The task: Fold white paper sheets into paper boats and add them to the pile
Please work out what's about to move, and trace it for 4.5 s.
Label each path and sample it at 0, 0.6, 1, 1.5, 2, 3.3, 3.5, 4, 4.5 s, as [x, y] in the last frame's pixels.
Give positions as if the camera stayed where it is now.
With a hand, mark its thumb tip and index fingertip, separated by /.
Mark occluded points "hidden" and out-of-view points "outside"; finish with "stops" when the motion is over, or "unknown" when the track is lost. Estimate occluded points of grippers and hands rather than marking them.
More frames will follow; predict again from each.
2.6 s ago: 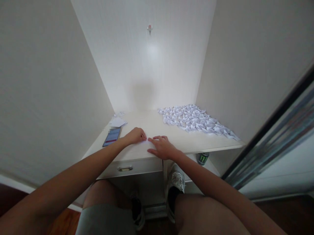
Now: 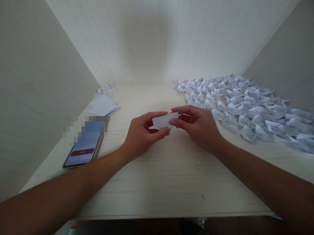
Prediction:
left hand: [172, 131]/[167, 114] [171, 127]/[165, 112] [169, 125]/[164, 119] [170, 129]/[168, 119] [169, 124]/[165, 122] [165, 118]/[156, 115] [165, 119]/[156, 115] [169, 126]/[160, 122] [170, 127]/[157, 124]
right hand: [169, 122]/[170, 111] [168, 122]/[168, 116] [168, 129]/[163, 120] [170, 121]/[169, 122] [166, 124]/[169, 121] [176, 106]/[177, 116] [175, 112]/[176, 117] [168, 124]/[175, 126] [168, 124]/[178, 128]

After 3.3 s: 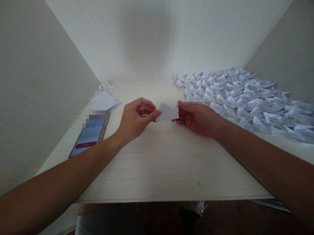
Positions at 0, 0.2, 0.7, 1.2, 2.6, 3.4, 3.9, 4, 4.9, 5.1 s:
folded white paper: [166, 113] [167, 113] [167, 117] [167, 117] [166, 103] [165, 104] [165, 105] [166, 105] [166, 116] [165, 114]
left hand: [163, 111]/[155, 108] [163, 112]/[154, 109] [167, 119]/[159, 116] [168, 119]/[155, 117] [163, 114]/[161, 106] [165, 109]/[153, 106] [165, 107]/[159, 107] [165, 106]/[161, 108] [163, 116]/[160, 108] [163, 114]/[159, 109]
right hand: [173, 100]/[175, 109] [173, 105]/[174, 110] [167, 117]/[173, 119] [166, 117]/[177, 121] [172, 111]/[172, 98] [169, 107]/[177, 104] [167, 108]/[170, 111] [169, 107]/[172, 109] [171, 115]/[172, 113] [170, 113]/[171, 113]

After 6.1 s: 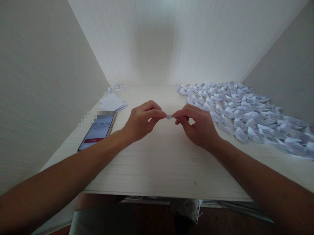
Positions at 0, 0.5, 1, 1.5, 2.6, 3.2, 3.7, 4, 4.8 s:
folded white paper: [169, 117] [168, 114] [169, 124] [167, 131] [170, 126] [172, 119] [172, 125] [173, 125] [169, 120]
left hand: [163, 115]/[166, 117] [162, 112]/[165, 114] [164, 123]/[170, 124] [163, 130]/[167, 133] [170, 127]/[166, 132] [166, 117]/[165, 121] [169, 122]/[168, 125] [171, 122]/[171, 125] [171, 121]/[167, 117]
right hand: [178, 115]/[173, 119] [179, 116]/[171, 117] [177, 120]/[170, 124] [176, 125]/[169, 129] [175, 124]/[178, 126] [179, 117]/[176, 114] [176, 125]/[176, 127] [174, 123]/[175, 120] [168, 124]/[169, 123]

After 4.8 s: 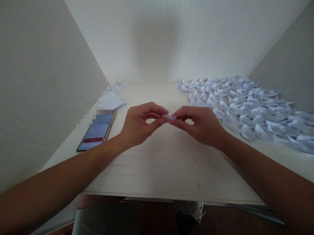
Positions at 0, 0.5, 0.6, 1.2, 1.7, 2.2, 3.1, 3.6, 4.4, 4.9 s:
left hand: [172, 119]/[167, 115] [171, 120]/[169, 118] [171, 120]/[169, 118] [172, 119]/[167, 116] [173, 118]/[166, 113] [172, 116]/[165, 115] [173, 126]/[168, 115] [171, 121]/[162, 112] stops
right hand: [169, 122]/[170, 122] [170, 121]/[167, 121] [169, 122]/[167, 122] [171, 120]/[170, 120] [167, 123]/[171, 129] [164, 127]/[166, 132] [170, 120]/[178, 129] [170, 123]/[171, 116] [167, 127]/[169, 117] [170, 126]/[170, 114]

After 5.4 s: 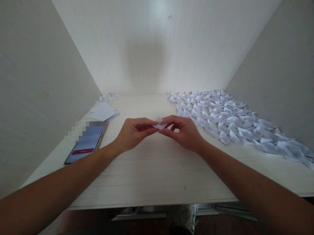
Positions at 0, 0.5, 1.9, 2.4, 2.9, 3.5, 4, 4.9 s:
folded white paper: [159, 124] [159, 123] [158, 126] [158, 129] [157, 131] [157, 127] [158, 125] [158, 129]
left hand: [160, 131]/[160, 124] [159, 129]/[159, 126] [160, 126]/[154, 124] [160, 128]/[152, 125] [161, 131]/[151, 128] [160, 133]/[158, 124] [159, 129]/[160, 122] [162, 128]/[159, 125]
right hand: [158, 131]/[159, 125] [159, 126]/[159, 128] [158, 126]/[162, 124] [155, 129]/[163, 125] [157, 132]/[165, 128] [159, 131]/[159, 127] [160, 125]/[159, 123] [157, 126]/[159, 129]

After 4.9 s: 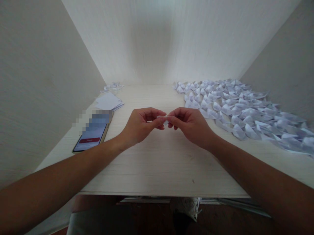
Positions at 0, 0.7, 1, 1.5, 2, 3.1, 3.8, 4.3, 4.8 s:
folded white paper: [165, 120] [166, 122] [166, 117] [166, 112] [166, 113] [165, 115] [165, 121] stops
left hand: [170, 119]/[167, 116] [168, 121]/[166, 119] [166, 118]/[166, 113] [163, 111]/[163, 110] [163, 113]/[162, 111] [163, 118]/[162, 112] [163, 123]/[162, 118] [164, 124]/[161, 119] [167, 122]/[161, 119]
right hand: [165, 117]/[167, 121] [164, 119]/[168, 121] [169, 116]/[172, 115] [169, 113]/[168, 114] [169, 112]/[170, 111] [169, 115]/[170, 110] [168, 123]/[167, 116] [167, 121]/[167, 119] [166, 121]/[163, 122]

